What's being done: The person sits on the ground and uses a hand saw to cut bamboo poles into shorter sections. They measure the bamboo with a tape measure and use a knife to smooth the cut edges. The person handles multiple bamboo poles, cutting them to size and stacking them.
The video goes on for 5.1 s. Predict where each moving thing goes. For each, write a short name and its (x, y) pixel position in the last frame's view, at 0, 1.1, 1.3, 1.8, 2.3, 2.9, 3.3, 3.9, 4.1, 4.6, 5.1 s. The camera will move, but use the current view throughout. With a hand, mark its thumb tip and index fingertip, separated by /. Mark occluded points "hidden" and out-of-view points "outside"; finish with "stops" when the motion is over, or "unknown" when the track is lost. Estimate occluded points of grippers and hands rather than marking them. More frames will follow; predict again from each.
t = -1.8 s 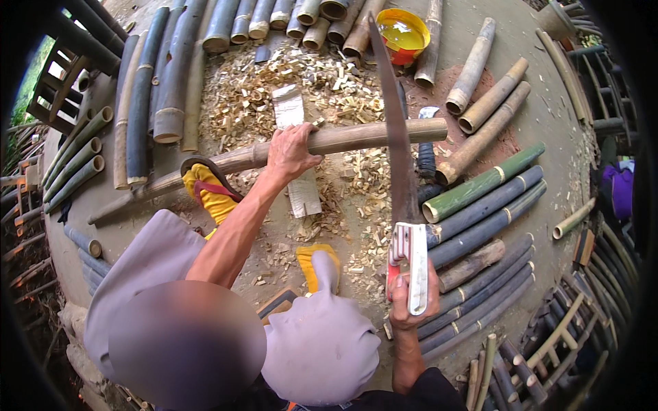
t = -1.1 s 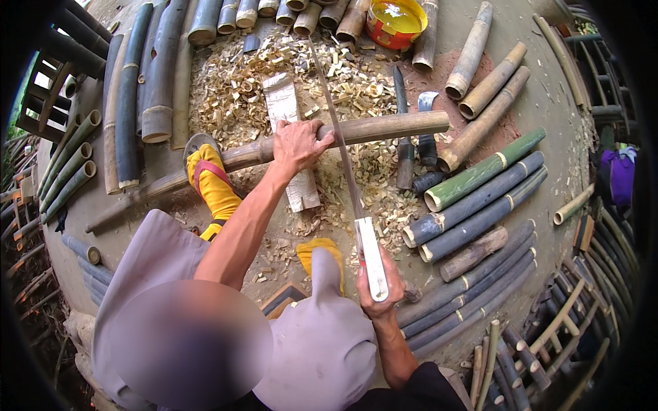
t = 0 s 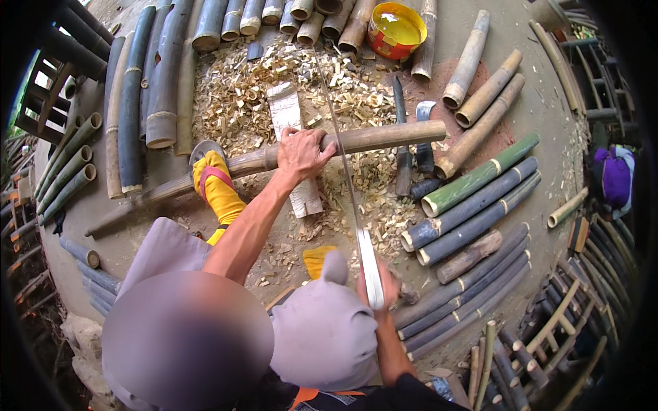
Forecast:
hand saw with white handle: (354, 200) (362, 237) (361, 215) (362, 219) (359, 207) (344, 143) (366, 197) (352, 179) (346, 175) (339, 161) (348, 178)
long brown bamboo pole: (262, 160) (266, 151) (257, 142) (259, 149) (256, 150) (250, 155) (245, 162) (257, 154) (255, 152) (259, 163) (264, 160)
left hand: (335, 145)/(320, 137) (318, 144)/(316, 127) (311, 129)/(312, 121) (311, 144)/(309, 132) (312, 142)/(309, 130) (324, 146)/(319, 131) (321, 138)/(323, 135) (316, 144)/(315, 133) (314, 143)/(313, 131) (316, 151)/(315, 141) (315, 148)/(317, 141)
right hand: (362, 273)/(374, 255) (368, 303)/(379, 286) (365, 277)/(376, 255) (373, 292)/(382, 278) (371, 283)/(376, 273) (357, 208)/(361, 193) (388, 259)/(391, 245) (371, 260)/(377, 241) (365, 257)/(370, 242) (354, 224)/(358, 208) (361, 248)/(367, 233)

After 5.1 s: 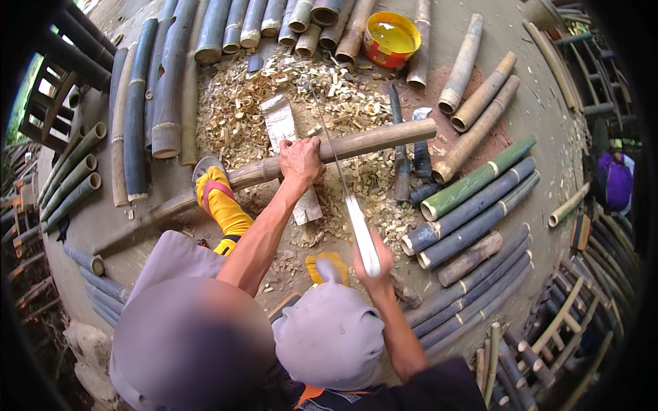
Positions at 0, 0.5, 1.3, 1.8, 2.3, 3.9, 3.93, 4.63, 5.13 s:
hand saw with white handle: (343, 185) (345, 190) (364, 258) (357, 248) (358, 242) (356, 228) (353, 219) (359, 247) (366, 225)
long brown bamboo pole: (263, 171) (264, 171) (265, 167) (252, 169) (255, 167) (255, 165) (255, 165) (221, 178) (221, 178)
short brown bamboo section: hidden hidden hidden hidden hidden hidden hidden (376, 126) (280, 79)
left hand: (311, 158)/(313, 151) (314, 159)/(314, 149) (305, 157)/(306, 148) (304, 153)/(306, 145) (305, 152)/(306, 143) (305, 152)/(306, 142) (306, 152)/(307, 143) (353, 149)/(348, 120) (280, 123)/(263, 112)
right hand: (358, 251)/(363, 237) (361, 262)/(367, 246) (372, 317)/(381, 300) (372, 312)/(379, 296) (374, 309)/(382, 291) (376, 297)/(382, 282) (374, 291)/(381, 277) (373, 312)/(379, 306) (394, 295)/(399, 291)

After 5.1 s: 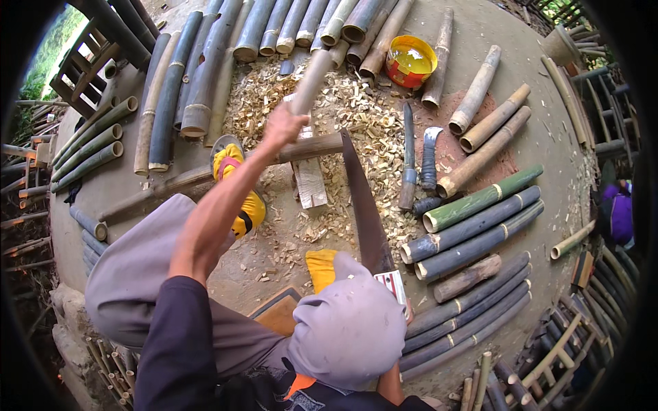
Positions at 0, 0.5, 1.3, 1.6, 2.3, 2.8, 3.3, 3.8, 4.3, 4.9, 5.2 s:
hand saw with white handle: (370, 226) (368, 209) (357, 212) stops
long brown bamboo pole: (216, 173) (205, 172) (260, 176) (269, 172) (269, 172) (274, 171) (262, 173) (264, 171) (261, 171) stops
short brown bamboo section: (309, 84) (258, 86) stops
tape measure: (204, 226) (204, 226) (204, 226) (204, 226) (295, 198) (246, 169) stops
curved knife with black handle: (429, 159) (429, 159) (429, 159) (429, 159) (429, 159) (429, 159) (429, 147) (447, 156) (357, 130) (328, 144) (329, 143)
left hand: (305, 121)/(291, 110) (193, 184)/(199, 161) (244, 184)/(246, 159) (227, 220)/(221, 197) (301, 211)/(302, 192) (254, 170)/(241, 164) (256, 168)/(244, 163) stops
right hand: (388, 303)/(394, 300) (391, 302)/(402, 297) (332, 249)/(331, 237) (339, 247)/(338, 236) (306, 206)/(308, 193) (408, 129)/(407, 132) (424, 158)/(436, 150) (446, 158)/(452, 151) (360, 134)/(361, 132) (331, 151)/(341, 145) (330, 149)/(341, 142)

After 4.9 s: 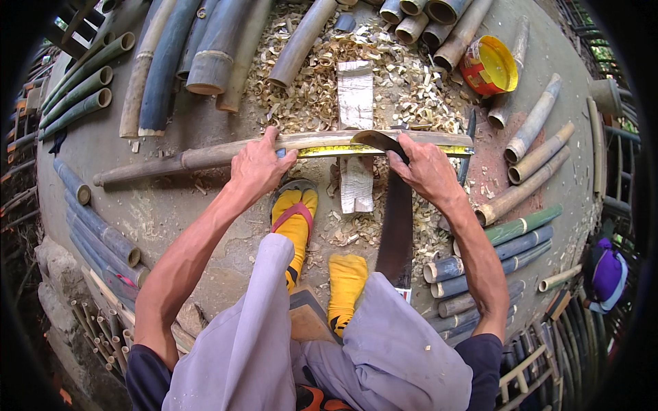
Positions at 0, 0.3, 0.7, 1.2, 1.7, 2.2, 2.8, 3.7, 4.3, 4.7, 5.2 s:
hand saw with white handle: (397, 228) (397, 228) (397, 228) (397, 228) (397, 228) (397, 228) (395, 223) (412, 207) (414, 172) (406, 179) (407, 178)
long brown bamboo pole: (283, 145) (282, 145) (285, 144) (293, 145) (293, 145) (308, 141) (330, 160) (306, 140) (299, 133) (294, 137) (315, 136)
tape measure: (281, 154) (280, 154) (284, 150) (264, 197) (214, 203) stops
curved knife with black handle: (393, 147) (395, 146) (424, 101) (503, 187) (482, 171) (479, 188) stops
left hand: (293, 152)/(273, 137) (293, 153)/(273, 137) (291, 150)/(274, 135) (273, 198)/(263, 196) (225, 192)/(215, 178) (266, 162)/(269, 134) (273, 133)/(294, 100) (385, 136)/(376, 123) (398, 138)/(376, 129) (396, 136)/(376, 129) (391, 136)/(377, 123)
right hand: (392, 154)/(405, 149) (392, 152)/(405, 145) (406, 104)/(417, 105) (505, 168)/(522, 157) (472, 172)/(488, 162) (421, 279)/(426, 270) (382, 306)/(385, 308) (399, 288)/(424, 264) (406, 242)/(417, 227) (407, 239)/(417, 225) (396, 249)/(405, 240)

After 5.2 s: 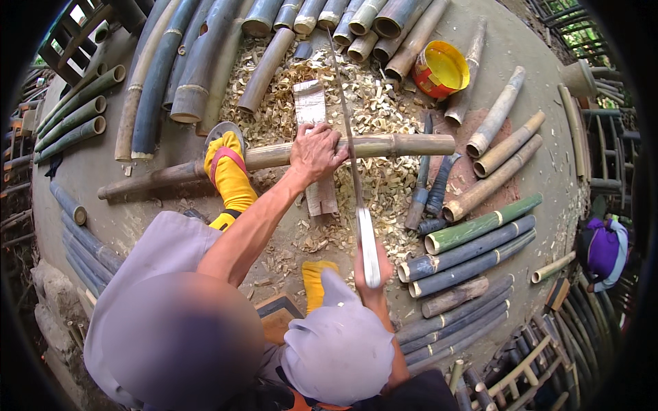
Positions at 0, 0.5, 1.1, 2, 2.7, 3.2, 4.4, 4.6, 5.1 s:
hand saw with white handle: (356, 180) (349, 172) (354, 207) (344, 216) (341, 186) (371, 216) (362, 254) (357, 185) (359, 187)
left hand: (342, 146)/(331, 137) (327, 162)/(329, 138) (329, 169)/(329, 150) (295, 168)/(285, 145) (326, 152)/(296, 139) (292, 166)/(291, 136) (330, 157)/(330, 149) stops
right hand: (358, 248)/(365, 238) (355, 251)/(362, 236) (350, 280)/(362, 261) (352, 299)/(365, 284) (347, 261)/(356, 247) (371, 299)/(382, 284) (366, 331)/(374, 319) (364, 258)/(368, 248) (363, 259)/(369, 250)

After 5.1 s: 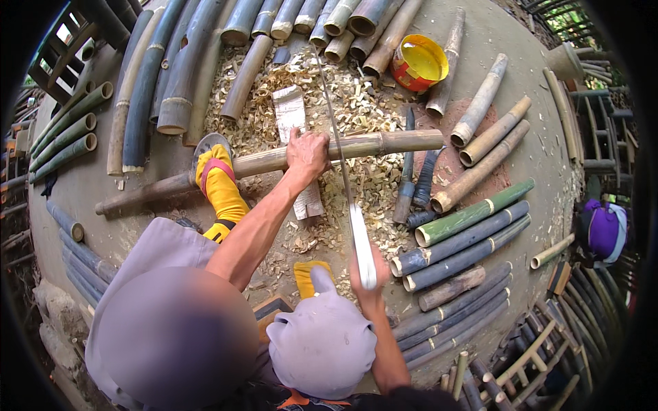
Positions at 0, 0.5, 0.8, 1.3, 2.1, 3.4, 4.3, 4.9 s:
hand saw with white handle: (347, 185) (344, 181) (349, 257) (349, 257) (339, 171) (345, 270) stops
long brown bamboo pole: (267, 161) (267, 158) (266, 167) (262, 168) (265, 161) (267, 179) stops
left hand: (320, 156)/(319, 148) (320, 155)/(319, 146) (315, 168)/(313, 156) (316, 167)/(315, 156) (314, 157)/(312, 154) (307, 179)/(311, 174) (303, 185)/(307, 179) (303, 184)/(306, 180)
right hand: (354, 256)/(359, 247) (352, 253)/(358, 245) (355, 326)/(361, 314) (356, 328)/(365, 312) (344, 239)/(351, 228) (352, 339)/(359, 326) (353, 341)/(362, 328) (349, 332)/(356, 320)

